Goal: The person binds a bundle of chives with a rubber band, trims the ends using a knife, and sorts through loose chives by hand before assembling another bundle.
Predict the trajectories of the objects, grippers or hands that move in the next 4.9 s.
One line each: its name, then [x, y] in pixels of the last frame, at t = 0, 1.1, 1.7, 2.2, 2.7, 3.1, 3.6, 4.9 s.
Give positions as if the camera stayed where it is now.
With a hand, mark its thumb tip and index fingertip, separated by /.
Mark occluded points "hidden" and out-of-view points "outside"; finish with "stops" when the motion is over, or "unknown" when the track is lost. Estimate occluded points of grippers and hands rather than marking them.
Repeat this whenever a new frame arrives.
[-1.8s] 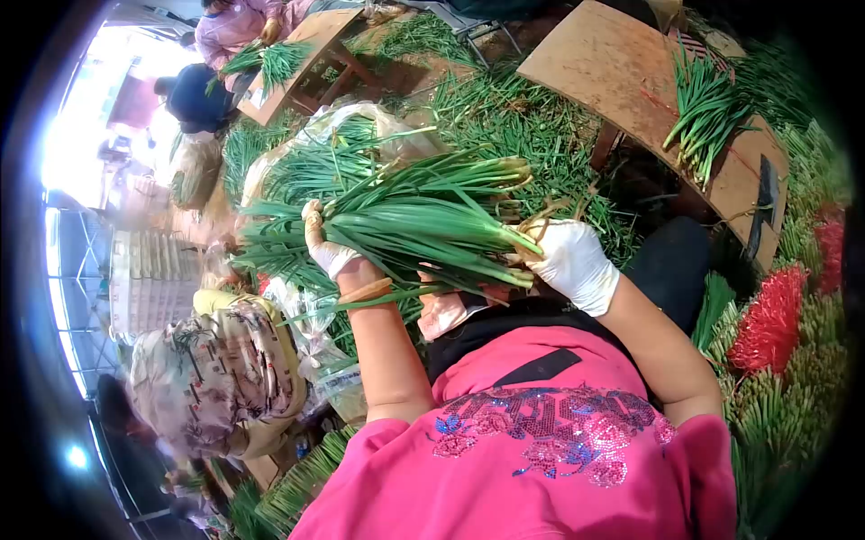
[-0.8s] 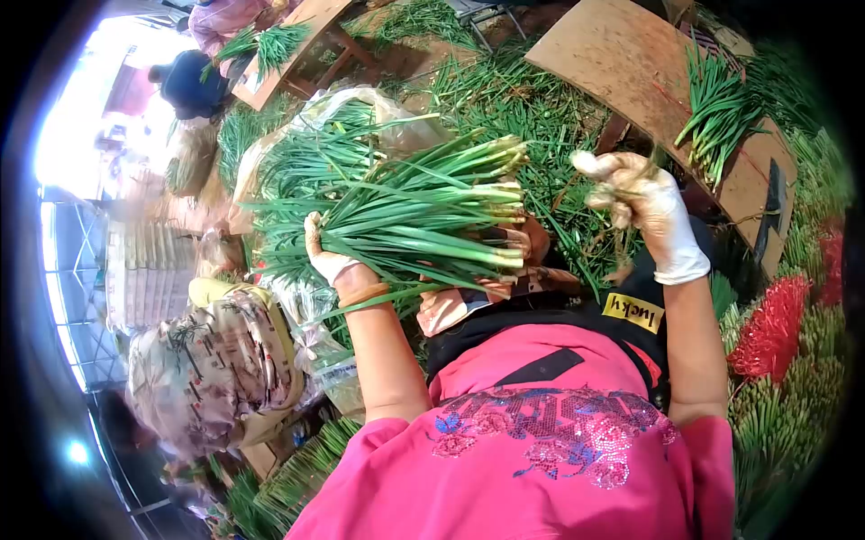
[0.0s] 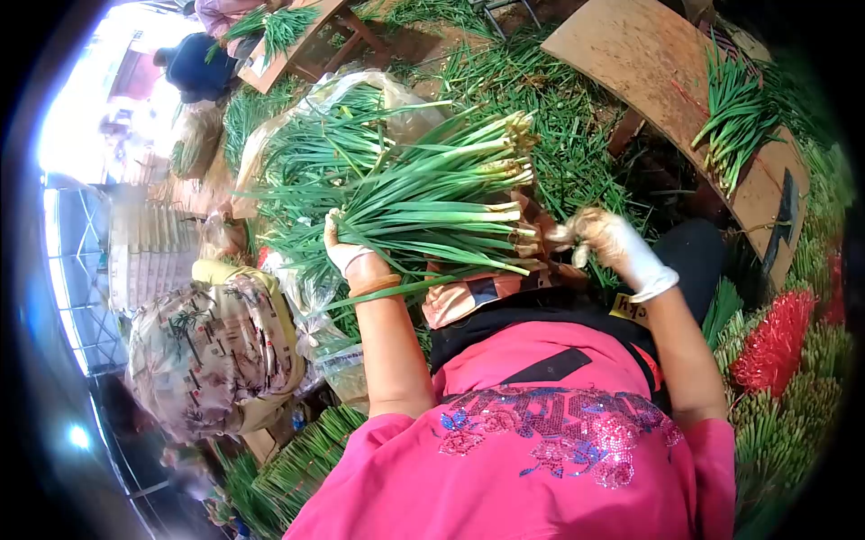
large bunch of green chives: [412, 205] [406, 197] [417, 210] [427, 219] [414, 219] [415, 217] [421, 217] [392, 209]
left hand: [327, 219]/[336, 207] [339, 225]/[355, 205] [326, 225]/[343, 199] [323, 212]/[328, 193] [333, 229]/[316, 205] [314, 232]/[329, 194] [310, 209]/[315, 190] [301, 176]/[297, 158]
right hand: [571, 225]/[560, 229] [602, 215]/[604, 223] [622, 147]/[612, 150] [578, 159]/[577, 157] [644, 177]/[647, 149] [673, 142]/[662, 129] [531, 160]/[523, 137] [519, 236]/[518, 238]

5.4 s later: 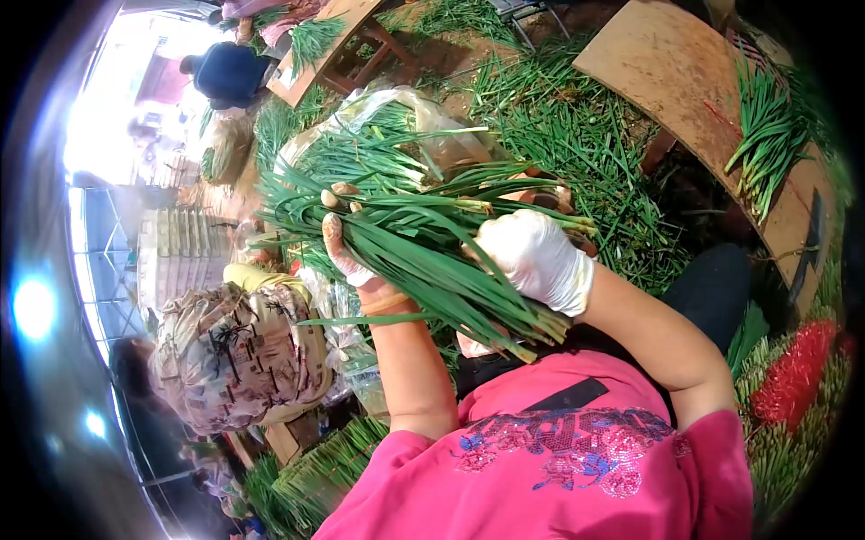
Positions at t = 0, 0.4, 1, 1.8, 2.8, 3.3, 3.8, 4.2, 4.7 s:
large bunch of green chives: [426, 254] [426, 252] [423, 255] [434, 255] [447, 254] [455, 250] [454, 262] [445, 253] [447, 255]
left hand: [327, 220]/[325, 194] [339, 215]/[339, 193] [332, 227]/[328, 210] [334, 227]/[329, 211] [330, 231]/[337, 217] [331, 222]/[339, 206] [339, 227]/[343, 217] [337, 241]/[347, 225] [337, 245]/[337, 231]
right hand: [478, 267]/[486, 255] [467, 260]/[455, 242] [650, 232]/[629, 204] [666, 197]/[651, 166] [647, 182]/[635, 188] [571, 186]/[570, 174] [698, 102]/[689, 90] [585, 342]/[574, 330] [580, 207]/[574, 179]

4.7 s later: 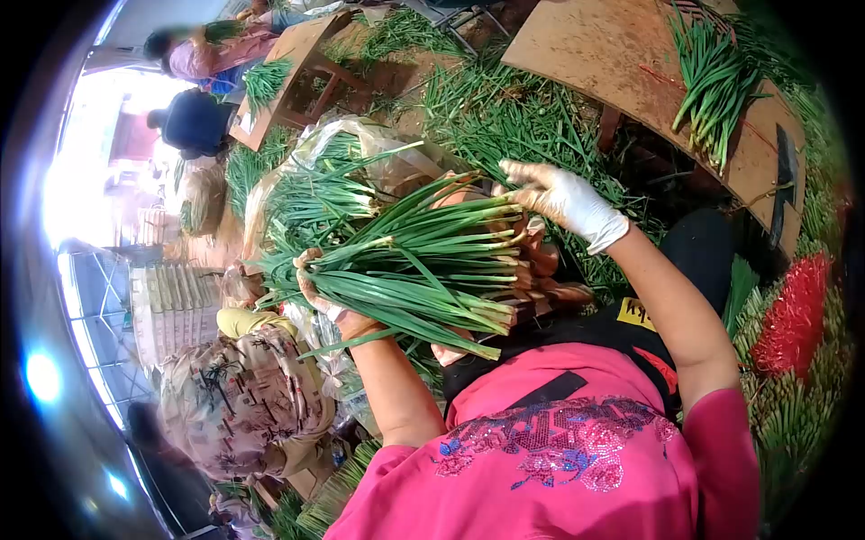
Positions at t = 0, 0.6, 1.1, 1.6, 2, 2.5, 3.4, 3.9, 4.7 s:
large bunch of green chives: [403, 267] [377, 275] [394, 275] [435, 186] [666, 152] [776, 221] [717, 105] [720, 105] [723, 102]
left hand: [300, 273]/[298, 260] [295, 262]/[291, 240] [297, 267]/[296, 249] [334, 118]/[338, 107] outside [680, 206]/[682, 167] [717, 123]/[698, 73] [702, 103]/[694, 65] [712, 89]/[694, 55]
right hand: [514, 195]/[507, 170] [414, 237]/[427, 231] [497, 248]/[510, 236] [386, 249]/[372, 171] [645, 133]/[608, 102] [812, 234]/[781, 122] [747, 87]/[745, 91] [768, 50]/[766, 45] unknown

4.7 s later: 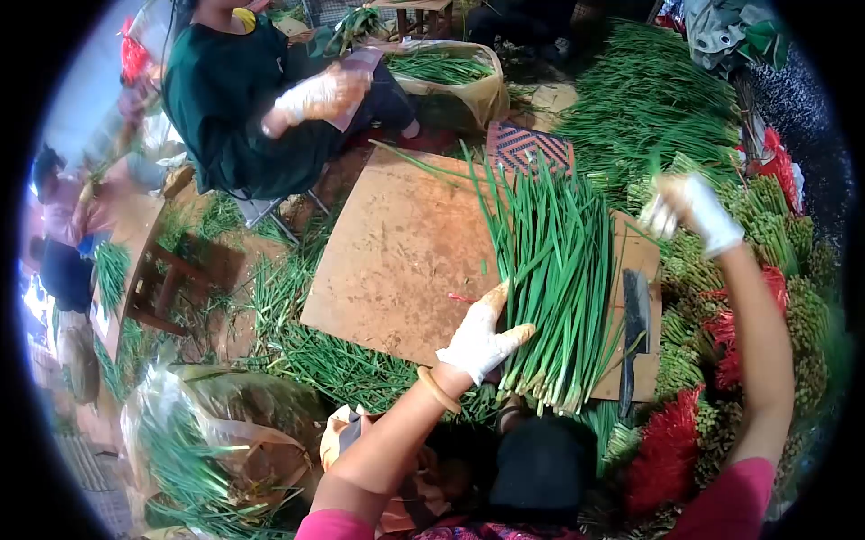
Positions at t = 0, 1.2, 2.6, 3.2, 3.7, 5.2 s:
few loose chive stalks: [446, 173] [446, 173] [327, 226] [344, 212] [506, 264] hidden
left hand: [533, 329]/[515, 276] [562, 367]/[565, 296] [307, 295]/[314, 296] [350, 335]/[369, 287] [530, 366]/[518, 353] [503, 495]/[501, 519]
right hand: [653, 178]/[654, 204] [498, 105]/[491, 110] [61, 266]/[76, 251] [618, 383]/[608, 369] [546, 342]/[539, 317] [623, 467]/[611, 458]

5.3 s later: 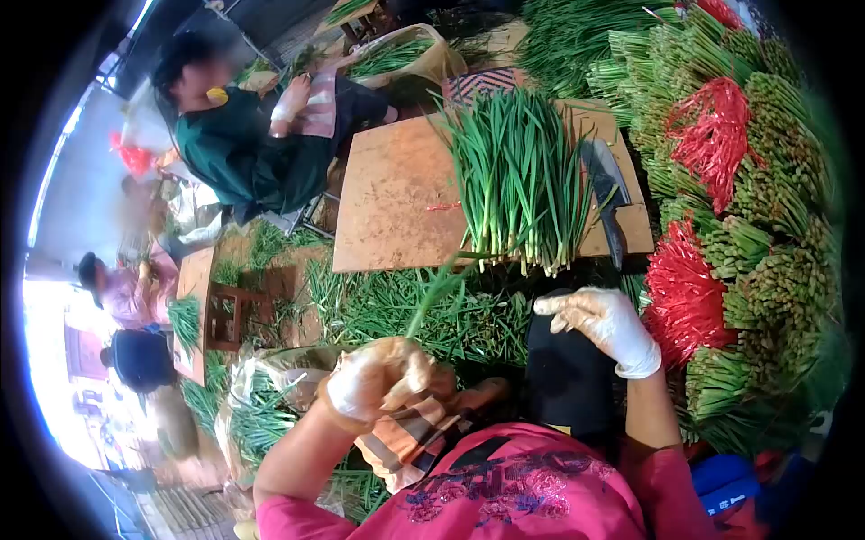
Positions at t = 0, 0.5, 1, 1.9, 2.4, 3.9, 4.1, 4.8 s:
left hand: [399, 336]/[411, 367] [512, 166]/[527, 191] [540, 215]/[516, 154] [398, 201]/[401, 183] [553, 234]/[583, 220] [549, 223]/[563, 210] [547, 226]/[562, 209] [457, 216]/[461, 202]
right hand: [567, 311]/[552, 308] [586, 193]/[576, 179] [543, 184]/[542, 172] [533, 235]/[518, 199] [592, 294]/[590, 299] [549, 252]/[553, 245] [626, 292]/[643, 285] [571, 276]/[572, 265]

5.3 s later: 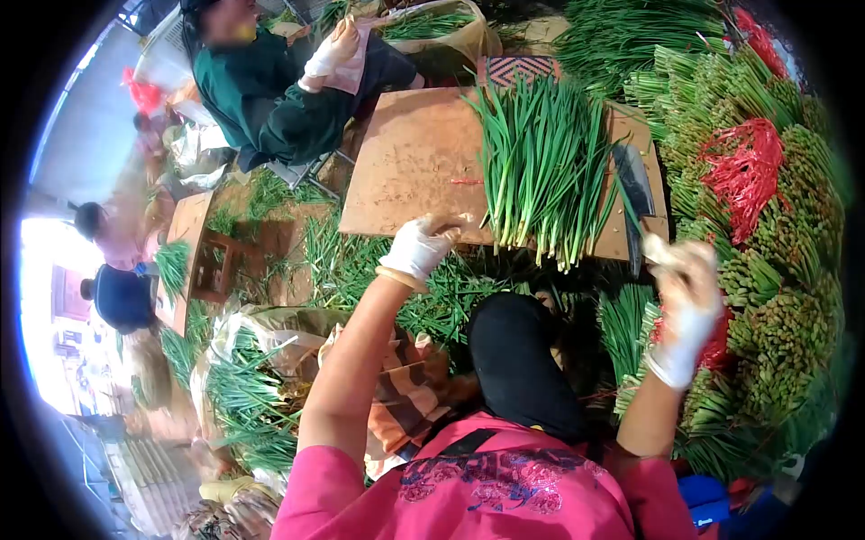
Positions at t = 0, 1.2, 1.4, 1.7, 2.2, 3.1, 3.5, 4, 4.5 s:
large bunch of green chives: [545, 169] [539, 158] [536, 162] [500, 173] stops
handful of untrimmed chives: hidden hidden hidden hidden hidden [240, 415] [228, 381] [237, 406] [273, 444]
left hand: [455, 232]/[460, 223] [553, 237]/[545, 179] [528, 247]/[525, 213] [268, 294]/[263, 274] [241, 462]/[242, 454] [292, 408]/[295, 397] [297, 431]/[297, 412] [263, 411]/[212, 375] [293, 469]/[290, 440]
right hand: [657, 270]/[666, 252] [563, 189]/[563, 169] [556, 202]/[553, 182] [567, 171]/[561, 157] [337, 367]/[320, 355] [277, 424]/[270, 397] [274, 375]/[272, 367] [291, 423]/[291, 410] [424, 301]/[422, 286]

